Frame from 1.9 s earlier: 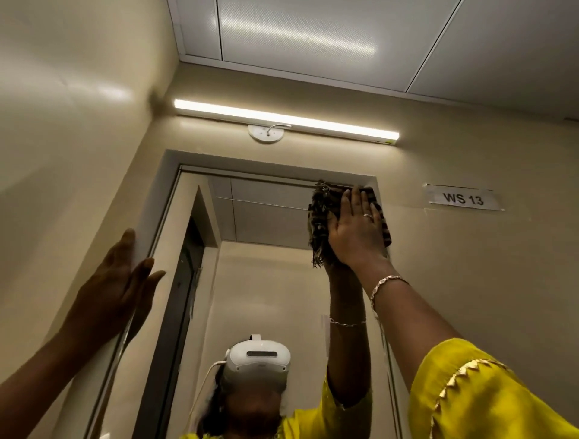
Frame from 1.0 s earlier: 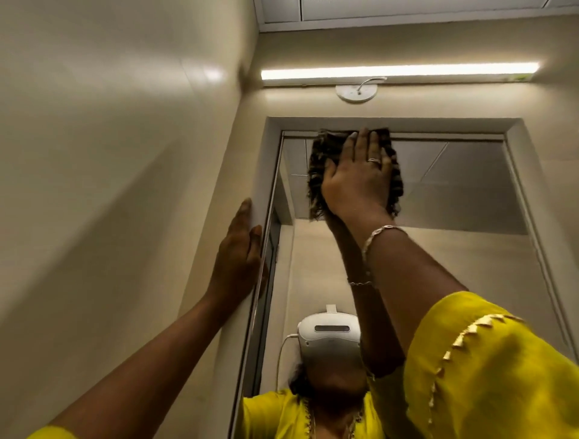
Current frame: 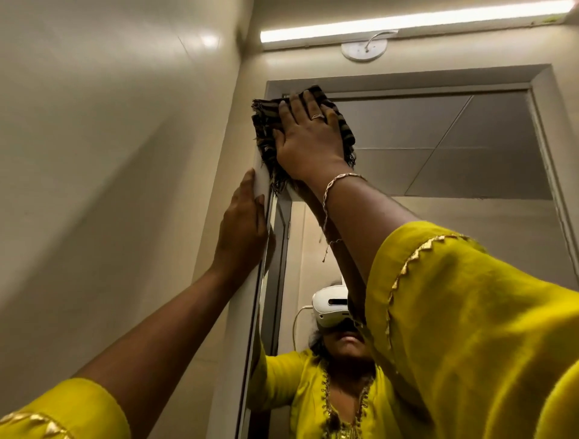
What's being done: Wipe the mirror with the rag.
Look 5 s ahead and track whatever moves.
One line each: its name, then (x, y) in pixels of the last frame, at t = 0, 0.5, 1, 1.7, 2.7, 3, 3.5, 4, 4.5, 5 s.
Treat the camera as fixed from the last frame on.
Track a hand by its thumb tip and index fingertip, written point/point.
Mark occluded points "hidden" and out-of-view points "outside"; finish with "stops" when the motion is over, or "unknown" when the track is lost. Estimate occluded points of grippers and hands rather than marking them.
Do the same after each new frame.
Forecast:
dark striped fringed rag: (302, 134) (303, 143) (403, 148) (505, 152) (308, 161) (304, 178) (364, 187) (481, 190) (528, 202) (418, 204)
left hand: (262, 196)/(251, 165) (261, 195)/(252, 166) (264, 196)/(254, 168) (262, 194)/(254, 170) (257, 196)/(244, 166) (274, 195)/(260, 165) (273, 195)/(261, 200) (274, 194)/(259, 210) (271, 195)/(257, 209) (256, 190)/(258, 207)
right hand: (277, 126)/(284, 94) (279, 136)/(286, 102) (377, 137)/(383, 101) (481, 144)/(503, 105) (280, 153)/(297, 115) (277, 169)/(290, 130) (335, 181)/(347, 140) (453, 182)/(466, 139) (502, 190)/(531, 149) (389, 192)/(413, 151)

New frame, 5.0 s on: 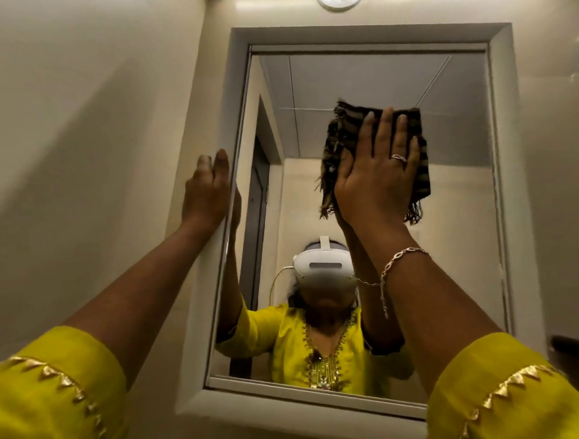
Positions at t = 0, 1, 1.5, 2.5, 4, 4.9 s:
dark striped fringed rag: (375, 161) (284, 178) (370, 184) (457, 204) (293, 214) (466, 215)
left hand: (221, 145)/(225, 164) (211, 144)/(230, 171) (220, 148)/(226, 176) (217, 148)/(226, 175) (209, 144)/(222, 169) (223, 151)/(225, 176)
right hand: (349, 149)/(374, 109) (255, 171)/(271, 132) (344, 177)/(357, 137) (430, 194)/(465, 156) (264, 212)/(281, 171) (438, 207)/(461, 166)

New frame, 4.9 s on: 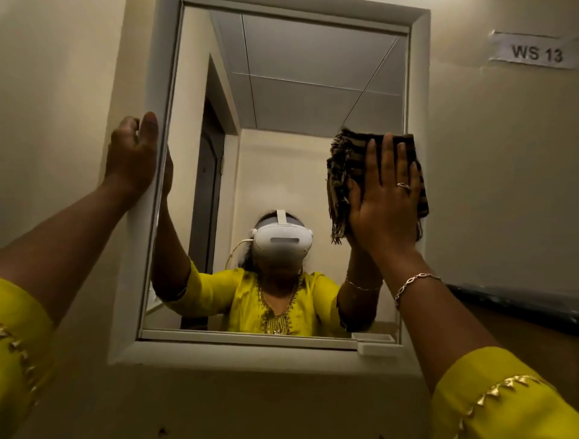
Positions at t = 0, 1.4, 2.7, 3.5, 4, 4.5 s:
dark striped fringed rag: (376, 183) (193, 208) (382, 240) (263, 249) (188, 251) (227, 272)
left hand: (152, 110)/(154, 137) (126, 105)/(138, 108) (155, 113)/(154, 138) (152, 113)/(151, 126) (154, 117)/(153, 136) (151, 113)/(154, 135)
right hand: (354, 176)/(376, 140) (157, 209)/(182, 168) (355, 237)/(381, 200) (225, 246)/(264, 209) (148, 252)/(181, 206) (196, 286)/(210, 235)

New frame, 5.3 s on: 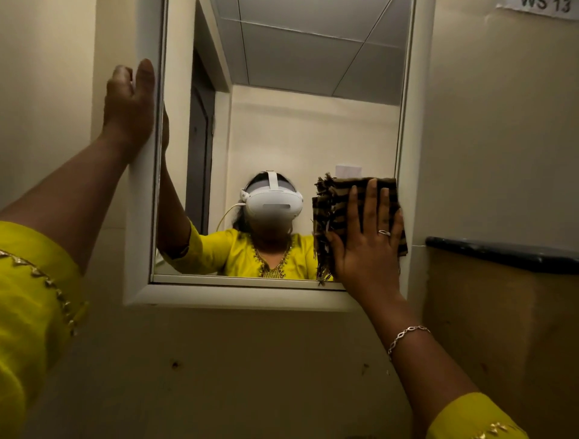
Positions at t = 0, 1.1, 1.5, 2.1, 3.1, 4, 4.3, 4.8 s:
dark striped fringed rag: (359, 224) (296, 251) (225, 247) (191, 272) (358, 269) (440, 257) (414, 257) (405, 324)
left hand: (146, 58)/(152, 79) (144, 61)/(131, 70) (146, 63)/(154, 80) (146, 66)/(148, 81) (144, 62)/(154, 85) (145, 62)/(147, 81) (144, 60)/(147, 86) (158, 38)/(143, 42)
right hand: (332, 224)/(357, 187) (263, 258)/(298, 230) (192, 261)/(224, 226) (177, 292)/(166, 271) (389, 292)/(354, 276) (429, 271)/(416, 260) (438, 260)/(423, 245) (405, 288)/(382, 276)

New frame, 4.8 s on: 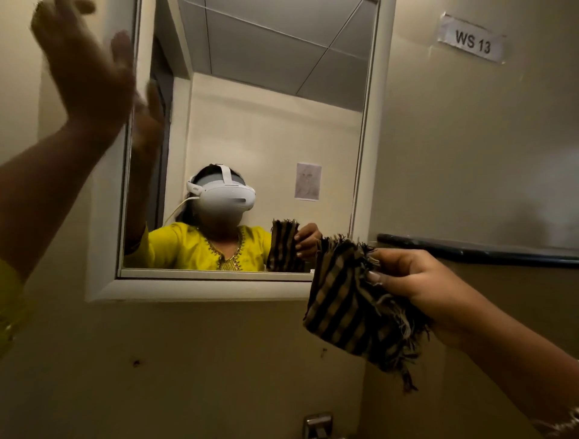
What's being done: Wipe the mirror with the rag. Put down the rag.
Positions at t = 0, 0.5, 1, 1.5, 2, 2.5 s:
dark striped fringed rag: (365, 306) (353, 375) (499, 346) (506, 198) (473, 229) (486, 249)
left hand: (136, 26)/(115, 26) (348, 329)/(343, 303) (514, 305)/(493, 293) (483, 178)/(490, 172) (454, 216)/(458, 212) (494, 237)/(465, 243)
right hand: (365, 276)/(347, 267) (359, 333)/(331, 322) (519, 323)/(496, 313) (532, 173)/(528, 173) (503, 220)/(488, 211) (528, 253)/(484, 237)

